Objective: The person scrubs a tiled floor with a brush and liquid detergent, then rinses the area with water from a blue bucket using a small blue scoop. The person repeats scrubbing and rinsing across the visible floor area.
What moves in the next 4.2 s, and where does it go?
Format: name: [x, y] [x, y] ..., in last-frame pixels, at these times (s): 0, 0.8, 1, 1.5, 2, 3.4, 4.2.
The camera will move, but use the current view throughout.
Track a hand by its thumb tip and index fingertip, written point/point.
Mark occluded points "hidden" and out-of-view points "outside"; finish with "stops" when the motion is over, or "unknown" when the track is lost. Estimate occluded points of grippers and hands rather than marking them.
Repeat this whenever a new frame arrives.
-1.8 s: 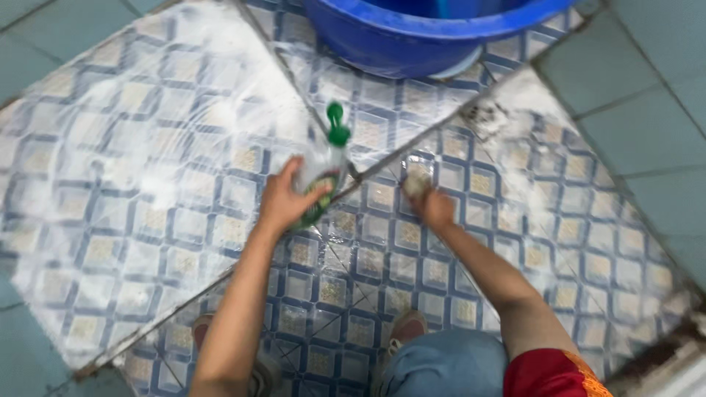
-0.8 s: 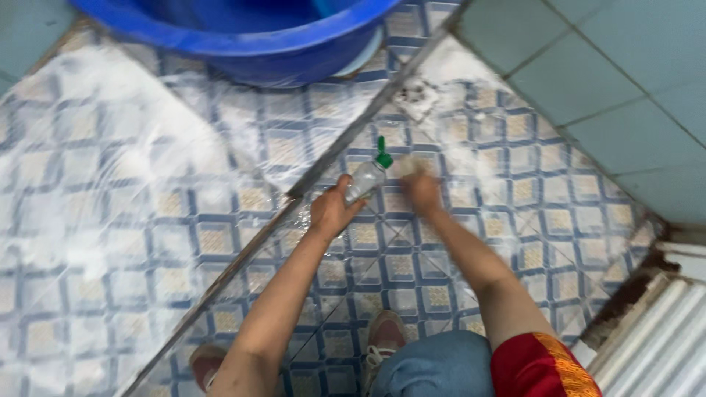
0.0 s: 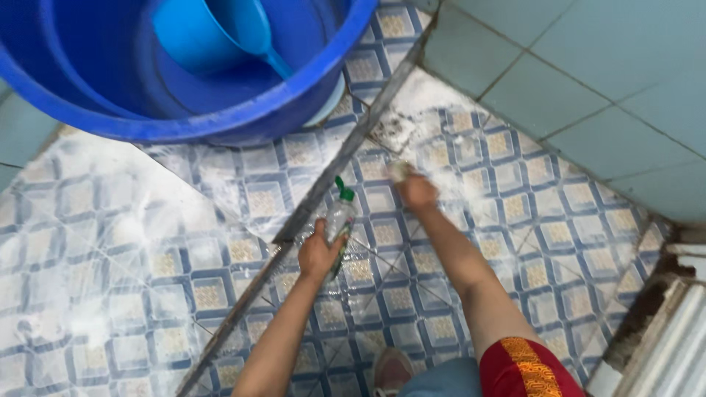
clear detergent bottle with green cap: [338, 228] [328, 232] [325, 239] [306, 259] [96, 284] outside outside
scrub brush with pink bristles: [403, 175] [383, 229] [418, 181] [416, 207] [208, 230] [89, 271] [118, 196]
left hand: [345, 237]/[324, 222] [337, 242]/[315, 228] [333, 247]/[309, 233] [313, 264]/[294, 239] [114, 285]/[75, 267] outside outside
right hand: [389, 190]/[399, 175] [390, 231]/[388, 219] [406, 196]/[411, 192] [395, 215]/[397, 205] [202, 263]/[204, 244] [94, 279]/[108, 273] [99, 212]/[119, 199]

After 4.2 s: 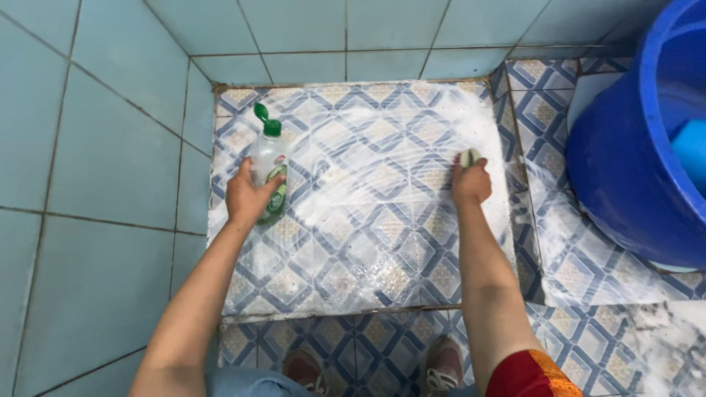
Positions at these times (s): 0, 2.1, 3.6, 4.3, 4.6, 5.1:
clear detergent bottle with green cap: [270, 171] [215, 157] [241, 160] [250, 145] [268, 139] [256, 141]
scrub brush with pink bristles: [468, 164] [246, 260] [363, 169] [336, 116] [472, 85] [479, 89]
left hand: [282, 179]/[255, 162] [234, 166]/[204, 156] [260, 169]/[234, 159] [267, 147]/[244, 142] [284, 141]/[263, 136] [275, 146]/[253, 140]
right hand: [448, 161]/[463, 165] [255, 250]/[254, 236] [357, 178]/[364, 182] [335, 125]/[340, 112] [456, 81]/[472, 86] [466, 88]/[481, 88]

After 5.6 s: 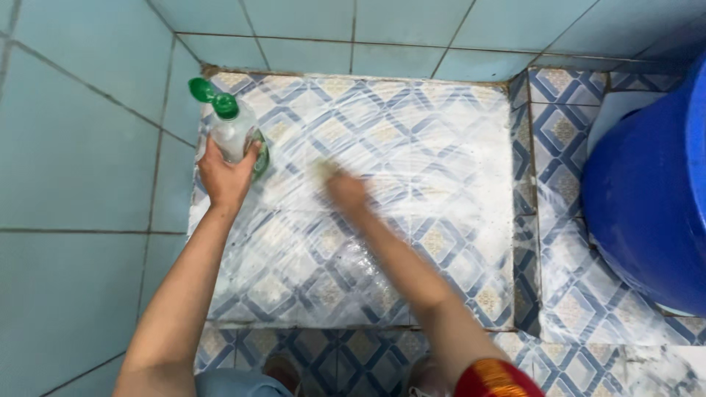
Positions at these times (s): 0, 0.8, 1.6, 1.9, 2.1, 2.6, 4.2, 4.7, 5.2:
clear detergent bottle with green cap: [237, 138] [284, 218] [231, 189] [215, 180] [216, 182] [212, 183] [222, 173] [232, 172] [238, 164]
scrub brush with pink bristles: [328, 174] [434, 171] [312, 194] [381, 161] [380, 154] [355, 168] [393, 183] [434, 187] [295, 240]
left hand: [258, 146]/[229, 131] [277, 237]/[275, 204] [249, 194]/[224, 177] [235, 185]/[203, 164] [237, 187]/[205, 168] [234, 189]/[202, 170] [245, 180]/[212, 162] [252, 179]/[219, 158] [258, 173]/[225, 153]
right hand: [330, 179]/[324, 165] [416, 165]/[440, 163] [311, 200]/[317, 186] [366, 169]/[379, 164] [364, 150]/[382, 139] [350, 169]/[357, 171] [384, 185]/[398, 175] [417, 176]/[427, 173] [289, 238]/[291, 237]

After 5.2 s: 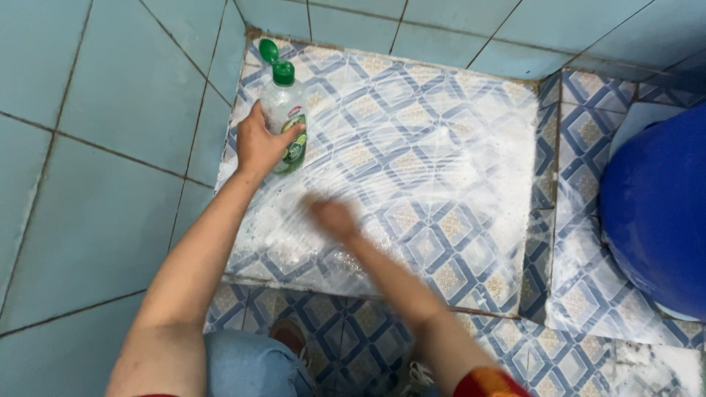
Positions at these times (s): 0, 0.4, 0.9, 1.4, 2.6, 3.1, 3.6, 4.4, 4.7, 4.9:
clear detergent bottle with green cap: [284, 118] [266, 124] [295, 120] [286, 115] [260, 132] [265, 119] [266, 113] [275, 119] [307, 109] [297, 115]
scrub brush with pink bristles: [318, 207] [405, 171] [402, 180] [286, 240] [473, 153] [326, 161] [322, 192] [402, 165] [299, 221] [450, 162]
left hand: [301, 129]/[272, 105] [287, 133]/[256, 111] [312, 129]/[283, 103] [305, 126]/[275, 105] [280, 135]/[250, 119] [286, 130]/[253, 114] [285, 122]/[253, 108] [296, 127]/[266, 113] [325, 119]/[292, 97] [316, 126]/[283, 100]
right hand: [313, 203]/[313, 205] [394, 162]/[409, 168] [399, 180]/[403, 175] [288, 234]/[286, 225] [455, 142]/[467, 138] [325, 171]/[329, 165] [317, 198]/[323, 179] [391, 173]/[397, 171] [306, 228]/[300, 211] [434, 162]/[444, 157]

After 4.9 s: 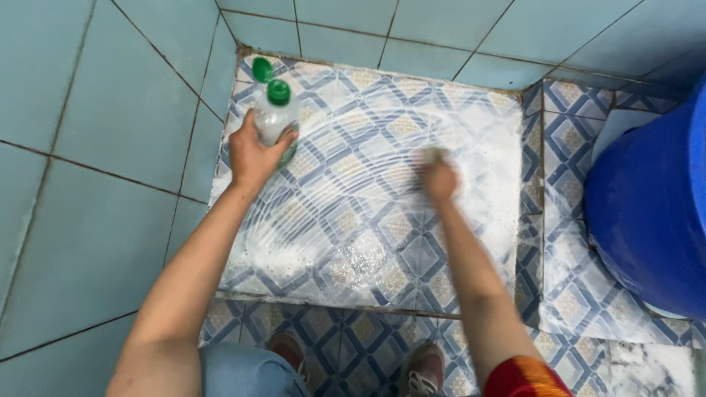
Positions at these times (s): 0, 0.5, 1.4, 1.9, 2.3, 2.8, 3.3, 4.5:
clear detergent bottle with green cap: [277, 124] [298, 126] [300, 126] [302, 127] [296, 156] [311, 165] [302, 175] [300, 173]
scrub brush with pink bristles: [432, 163] [282, 262] [370, 221] [315, 234] [448, 168] [389, 175] [392, 162] [391, 182]
left hand: [297, 134]/[262, 109] [315, 133]/[284, 112] [317, 138]/[288, 116] [317, 142]/[286, 120] [310, 167]/[293, 145] [322, 179]/[306, 151] [317, 179]/[296, 156] [313, 178]/[289, 157]
right hand: [416, 164]/[427, 159] [289, 260]/[280, 244] [366, 233]/[370, 227] [318, 242]/[314, 226] [427, 166]/[439, 164] [382, 184]/[391, 178] [392, 166]/[393, 155] [393, 194]/[391, 191]

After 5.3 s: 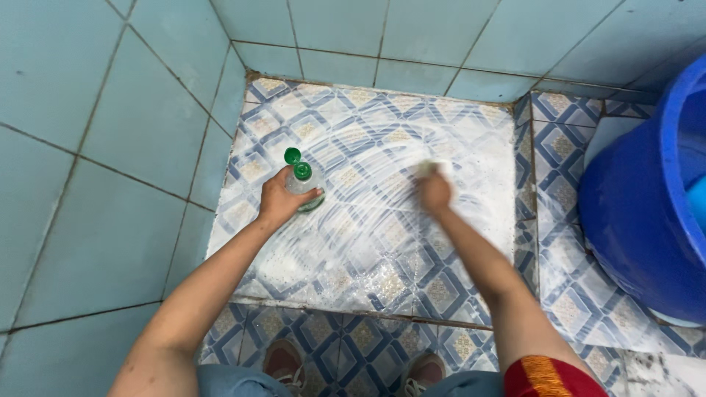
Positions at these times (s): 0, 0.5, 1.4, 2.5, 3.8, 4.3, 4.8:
clear detergent bottle with green cap: [303, 187] [328, 166] [324, 162] [332, 158] [250, 184] [249, 193] [246, 196]
scrub brush with pink bristles: [427, 173] [453, 166] [358, 178] [432, 158] [316, 134] [302, 154] [309, 147]
left hand: [321, 191]/[299, 169] [344, 166]/[321, 151] [340, 163]/[315, 153] [345, 161]/[335, 154] [267, 183]/[250, 179] [265, 192]/[251, 189] [260, 200]/[245, 197]
right hand: [411, 177]/[421, 175] [437, 167]/[451, 164] [363, 185]/[373, 169] [422, 166]/[438, 151] [322, 140]/[316, 121] [316, 156]/[297, 142] [315, 157]/[313, 143]

